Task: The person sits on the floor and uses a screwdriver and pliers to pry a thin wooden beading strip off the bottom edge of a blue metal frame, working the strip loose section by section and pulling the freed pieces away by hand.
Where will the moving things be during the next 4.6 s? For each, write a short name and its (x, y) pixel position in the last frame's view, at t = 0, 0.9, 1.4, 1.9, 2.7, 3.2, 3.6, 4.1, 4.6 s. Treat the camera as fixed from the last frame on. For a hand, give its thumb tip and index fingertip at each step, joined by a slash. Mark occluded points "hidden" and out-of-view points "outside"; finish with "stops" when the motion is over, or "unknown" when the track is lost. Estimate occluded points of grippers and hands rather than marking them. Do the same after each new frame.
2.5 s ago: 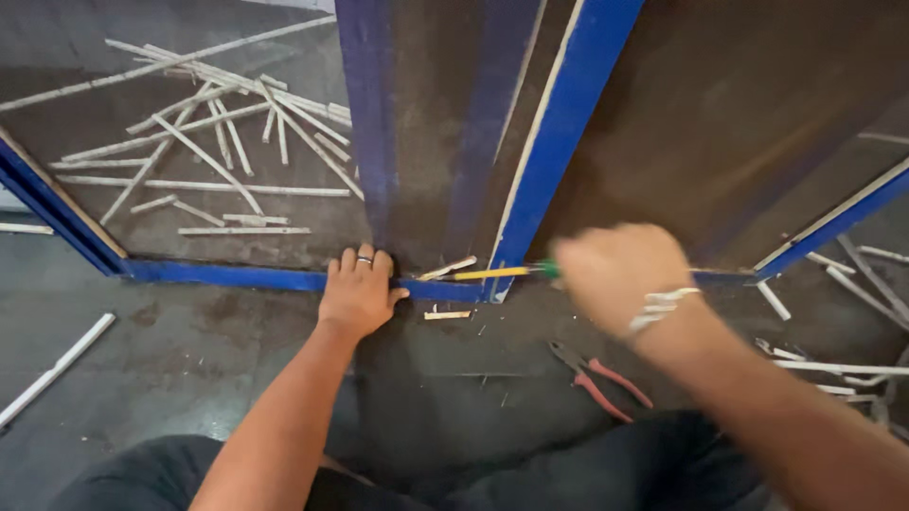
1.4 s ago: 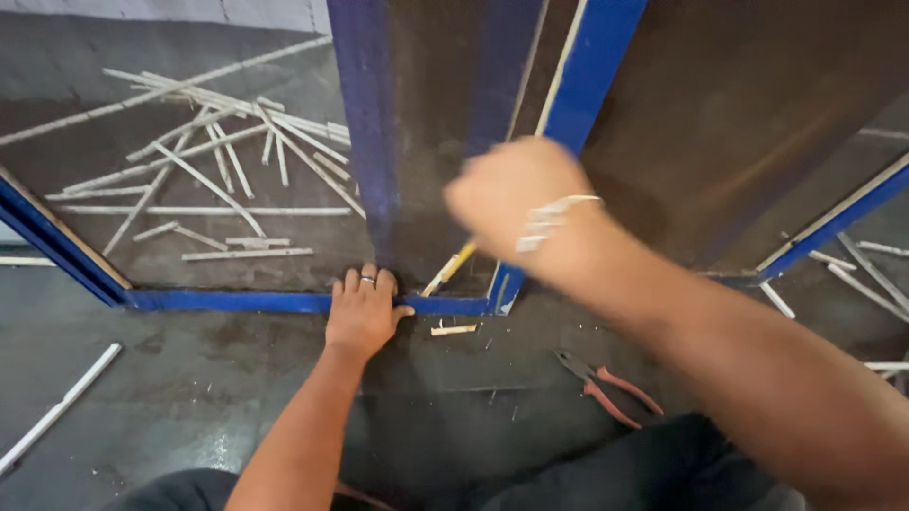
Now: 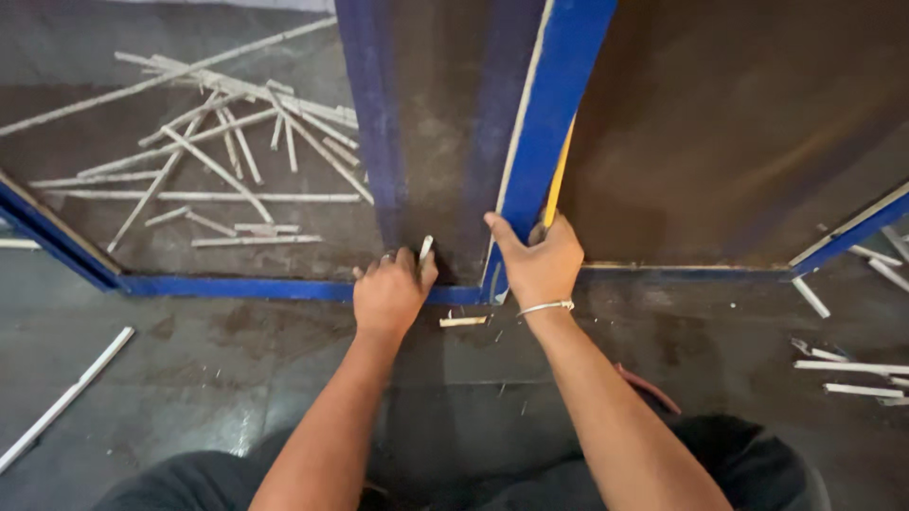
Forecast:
green-handled yellow screwdriver: (551, 210) (565, 209) (702, 262) (688, 249) (686, 249) (702, 256) (619, 282) (591, 269) (556, 366)
longer wooden beading piece: (425, 253) (478, 326) (592, 435) stops
blue metal frame with mesh screen: (334, 142) (330, 143) (431, 174) (442, 190) (447, 191) (445, 186) (423, 178) (421, 172) (459, 164)
left hand: (434, 250)/(408, 264) (429, 295)/(424, 272) (433, 308)/(432, 291) (429, 301)/(425, 295) (430, 305)/(423, 296) (429, 304)/(427, 294) (434, 304)/(433, 287) (433, 299)/(430, 281) (472, 316)/(471, 260)
right hand: (496, 218)/(537, 238) (519, 214)/(559, 226) (641, 237)/(658, 233) (644, 229)/(657, 239) (638, 230)/(651, 247) (671, 237)/(672, 253) (588, 292)/(594, 294) (576, 301)/(581, 303) (598, 406)/(561, 359)

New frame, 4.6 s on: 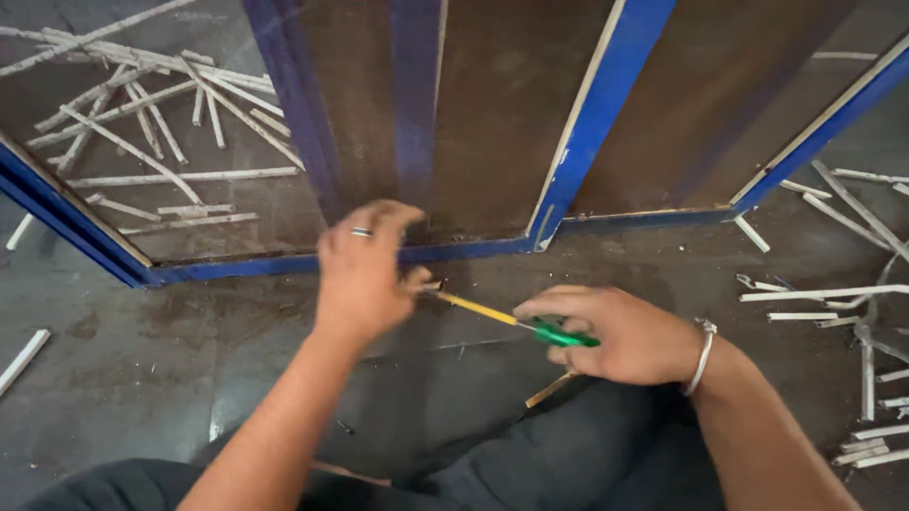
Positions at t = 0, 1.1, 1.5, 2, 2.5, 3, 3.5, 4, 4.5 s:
green-handled yellow screwdriver: (508, 319) (317, 195) (352, 175) (524, 121) (542, 121) (546, 134) (529, 146) (586, 206) (589, 211)
red-handled pliers: hidden (559, 338) (562, 347) (584, 311) (604, 302) (855, 42) (880, 66) (791, 262) (796, 268)
left hand: (420, 279)/(412, 219) (288, 141)/(288, 188) (343, 118)/(343, 163) (579, 96)/(562, 120) (591, 115)/(566, 133) (591, 133)/(571, 146) (583, 131)/(563, 151) (678, 201)/(657, 185) (681, 200)/(663, 176)
right hand: (551, 353)/(513, 312) (545, 343)/(539, 318) (536, 328)/(532, 304) (569, 262)/(557, 269) (580, 312)/(581, 273) (743, 81)/(772, 26) (829, 33)/(842, 41) (725, 273)/(758, 265) (739, 285)/(758, 284)

